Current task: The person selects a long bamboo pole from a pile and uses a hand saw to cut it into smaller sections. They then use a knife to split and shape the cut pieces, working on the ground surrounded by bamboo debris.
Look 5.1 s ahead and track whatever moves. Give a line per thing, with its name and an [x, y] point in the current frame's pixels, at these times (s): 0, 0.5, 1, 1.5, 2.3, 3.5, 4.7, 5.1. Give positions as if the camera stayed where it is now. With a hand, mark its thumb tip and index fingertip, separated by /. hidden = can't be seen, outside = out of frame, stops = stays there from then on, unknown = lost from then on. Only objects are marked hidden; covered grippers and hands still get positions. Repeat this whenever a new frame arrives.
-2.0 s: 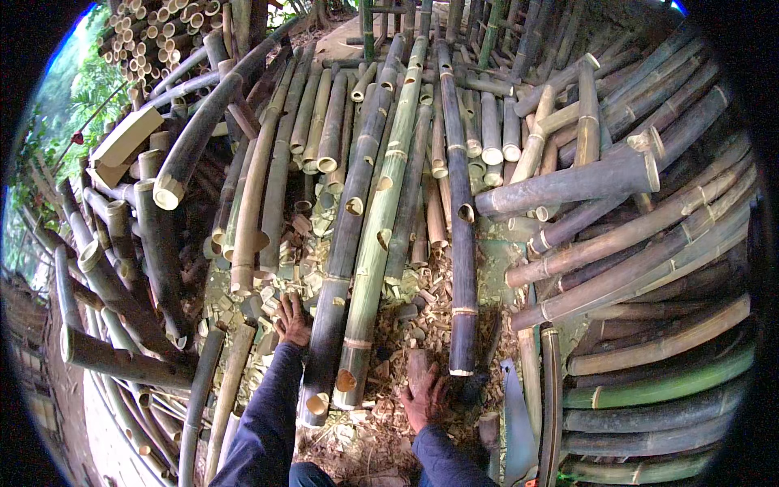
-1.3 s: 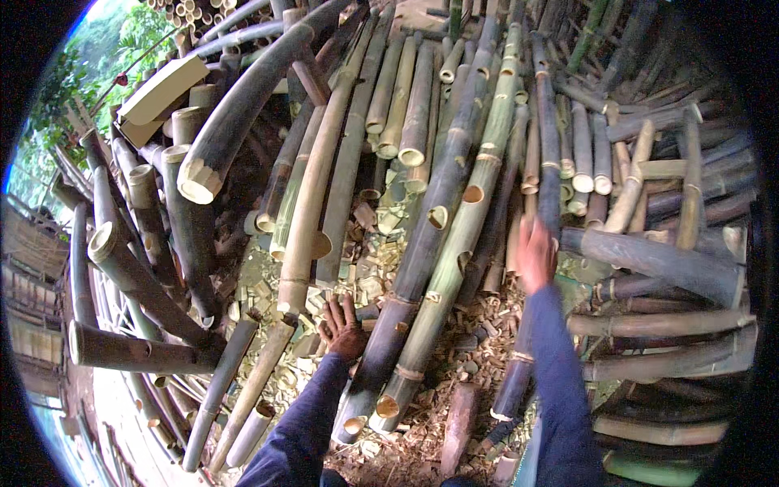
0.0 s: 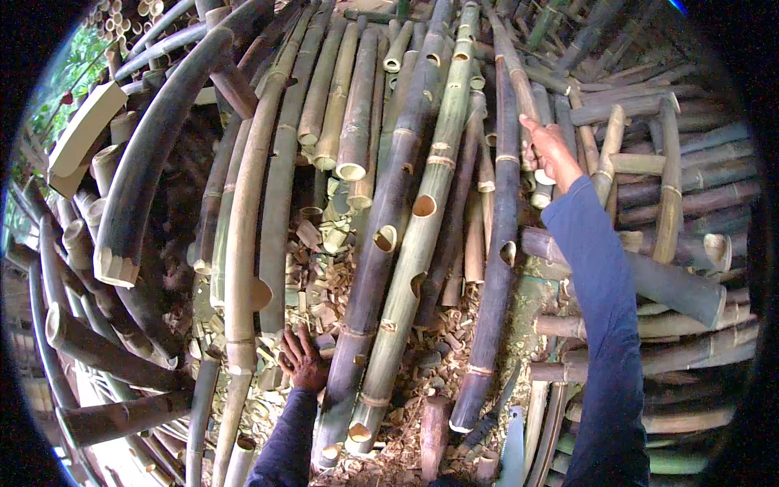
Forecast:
long brown bamboo pole: [517, 85] [524, 350] [461, 484] outside outside outside outside outside
dark bamboo pole with holes: [505, 231] [505, 231] [505, 231] [505, 231] [500, 274] [372, 478] outside [382, 431]
left hand: [330, 356]/[297, 325] [324, 330]/[299, 304] [340, 429]/[337, 414] [350, 462]/[338, 455] outside outside outside outside
right hand: [520, 117]/[525, 132] [526, 429]/[486, 433] outside outside [466, 422]/[470, 405] outside outside [382, 431]/[386, 402]

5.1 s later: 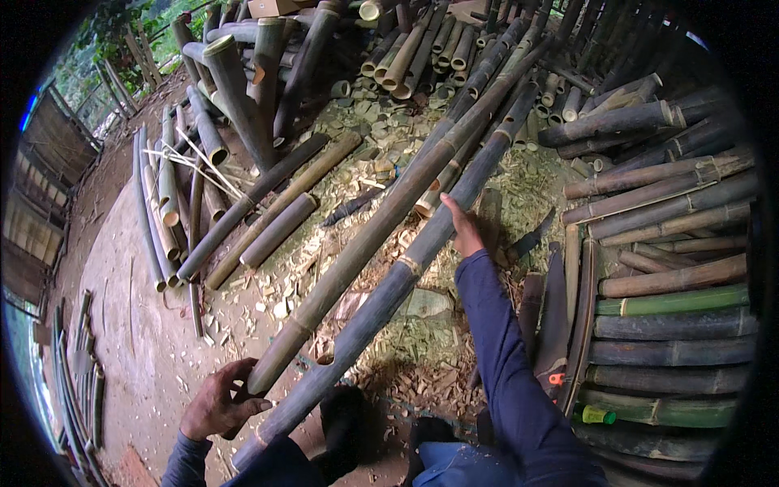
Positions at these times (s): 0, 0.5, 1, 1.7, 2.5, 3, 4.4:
long brown bamboo pole: [396, 207] [339, 268] [330, 275] [321, 277] [323, 269] [336, 274] [298, 332]
dark bamboo pole with holes: [432, 237] [387, 311] [345, 339] [330, 329] [298, 341] [313, 342] [313, 364]
left hand: [268, 408]/[252, 363] [269, 383]/[272, 357] [298, 344]/[297, 336] [257, 379]/[242, 364] [281, 350]/[262, 344] [294, 354]/[276, 342] [290, 375]/[270, 367]
right hand: [443, 197]/[444, 201] [442, 208]/[428, 211] [413, 229]/[401, 224] [347, 298]/[343, 295] [429, 384]/[432, 385] [383, 331]/[388, 328] [364, 273]/[373, 275]

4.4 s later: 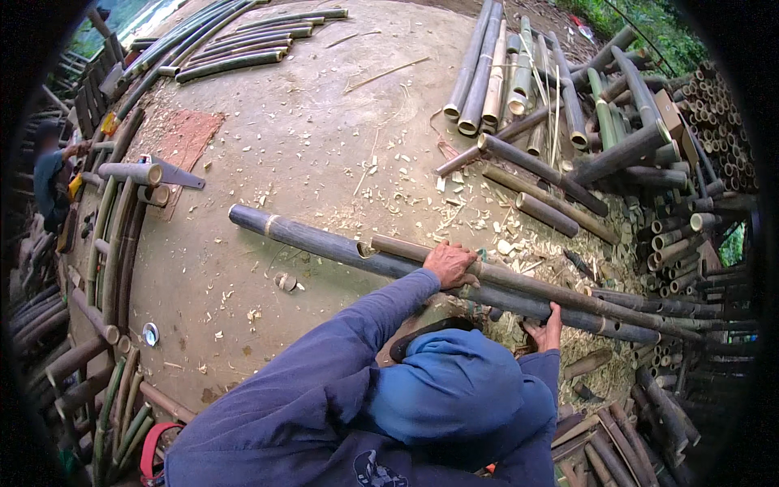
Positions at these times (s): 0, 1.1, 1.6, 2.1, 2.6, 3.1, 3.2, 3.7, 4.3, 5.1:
long brown bamboo pole: [523, 284] [577, 308] [603, 302] [613, 305] [624, 320] [646, 291] [649, 278] [644, 287] [627, 293] [605, 299]
dark bamboo pole with holes: [469, 290] [619, 349] [632, 349] [617, 343] [626, 358] [614, 342] [618, 341] [625, 374] [627, 361] [667, 402]
left hand: [480, 287]/[471, 263] [469, 282]/[462, 257] [606, 291]/[595, 276] [614, 314]/[601, 293] [628, 312]/[614, 291] [652, 305]/[637, 276] [656, 295]/[641, 265] [640, 283]/[619, 253] [624, 296]/[606, 263] [598, 298]/[572, 271]
right hand: [554, 303]/[546, 305] [571, 314]/[579, 289] [549, 293]/[552, 275] [555, 289]/[565, 277] [542, 308]/[557, 299] [520, 285]/[516, 299] [525, 288]/[521, 299] [627, 345]/[619, 350] [464, 307]/[494, 289] [551, 345]/[570, 339]

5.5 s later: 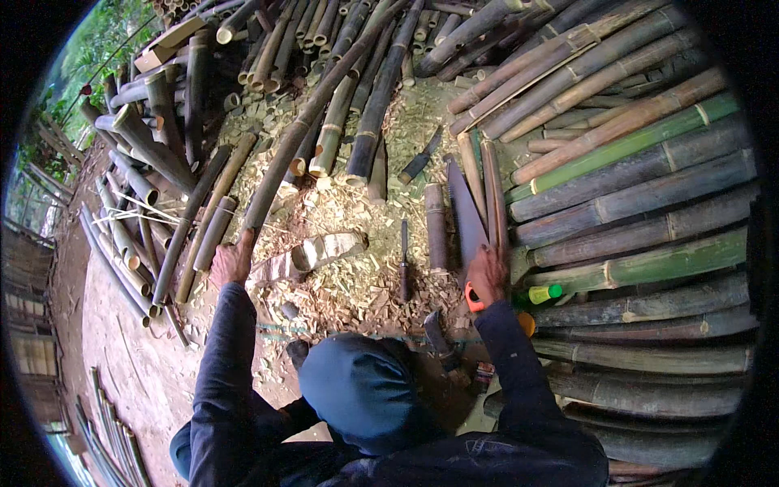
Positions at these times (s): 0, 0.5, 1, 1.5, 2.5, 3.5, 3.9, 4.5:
long brown bamboo pole: [262, 201] [273, 216] [299, 197] [282, 219] [272, 236] [268, 244] [268, 245] [267, 252]
hand saw with orange handle: [470, 237] [468, 217] [513, 205] [436, 210] [285, 268] [264, 266] [234, 272] [238, 285]
left hand: [248, 230]/[230, 252] [256, 251]/[246, 269] [273, 235]/[262, 252] [262, 248]/[251, 266] [254, 254]/[248, 277] [259, 274]/[247, 282] [254, 283]/[246, 282] [253, 293]/[245, 291]
right hand: [478, 257]/[481, 243] [463, 242]/[473, 231] [511, 206]/[525, 191] [438, 255]/[443, 238] [366, 292]/[362, 245] [338, 282]/[330, 262] [289, 282]/[283, 270] [278, 296]/[276, 287]

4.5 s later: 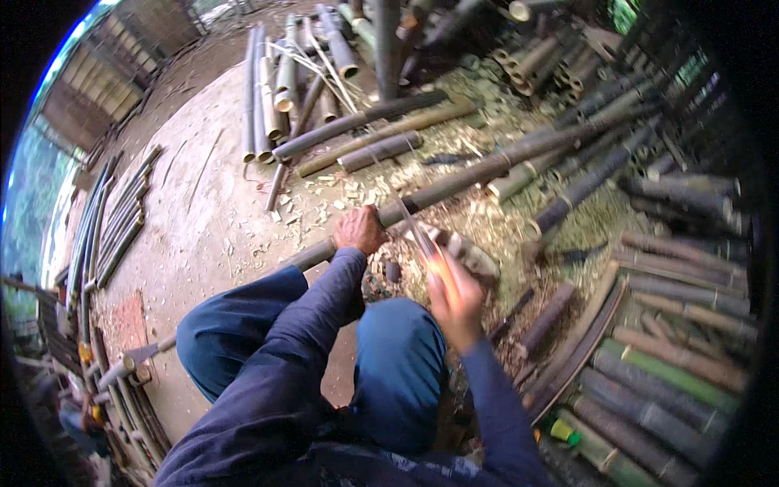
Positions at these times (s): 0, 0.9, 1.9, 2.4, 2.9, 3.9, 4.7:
long brown bamboo pole: [408, 205] [426, 196] [430, 185] [431, 191] [505, 140] [505, 140] [531, 136]
short brown bamboo section: hidden hidden hidden hidden [315, 234] [424, 309] [424, 309]
hand saw with orange handle: [420, 237] [418, 226] [452, 306] [463, 360] [429, 316] [615, 386] [597, 368]
left hand: [378, 229]/[372, 221] [385, 227]/[378, 218] [386, 219]/[372, 203] [375, 219]/[370, 208] [363, 217]/[350, 208] [344, 192]/[346, 184] [407, 195]/[377, 169]
right hand: [433, 273]/[434, 262] [421, 246]/[427, 228] [473, 369]/[485, 337] [468, 396]/[484, 366] [445, 392]/[458, 361] [589, 406]/[606, 400] [576, 405]/[588, 406]

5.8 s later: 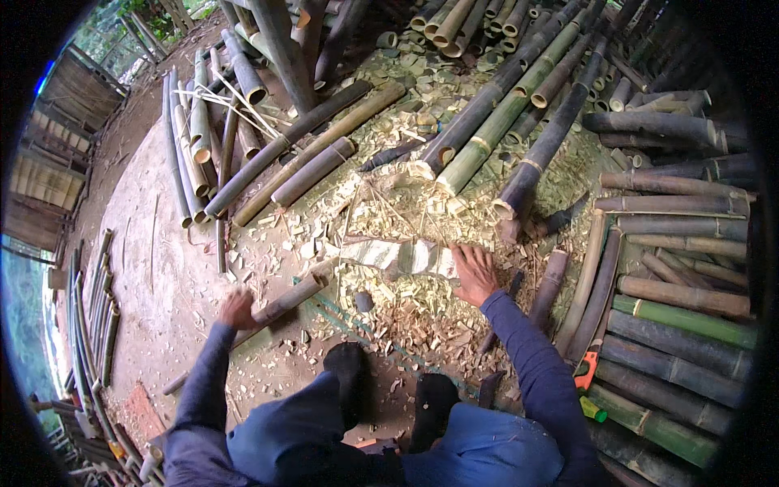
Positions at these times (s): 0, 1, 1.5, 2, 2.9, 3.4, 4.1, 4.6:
short brown bamboo section: [253, 324] [308, 283] [301, 286] [289, 292] stops
pale worn wooden block: [404, 257] [393, 282] stops
broad knife with dark handle: [562, 217] [562, 217] [568, 222] [541, 258] [427, 294] [425, 276] [422, 275] [415, 273]
left hand: [261, 320]/[253, 298] [316, 305]/[321, 275] [336, 311]/[342, 284] [329, 301]/[332, 287] [332, 296]/[333, 286] [333, 290]/[333, 285] [334, 290]/[332, 274] [341, 300]/[339, 289]
right hand: [461, 283]/[460, 245] [494, 283]/[501, 277] [557, 217]/[563, 217] [538, 281]/[542, 268] [432, 312]/[437, 287] [446, 307]/[452, 290] [442, 304]/[453, 292] [438, 304]/[450, 292]

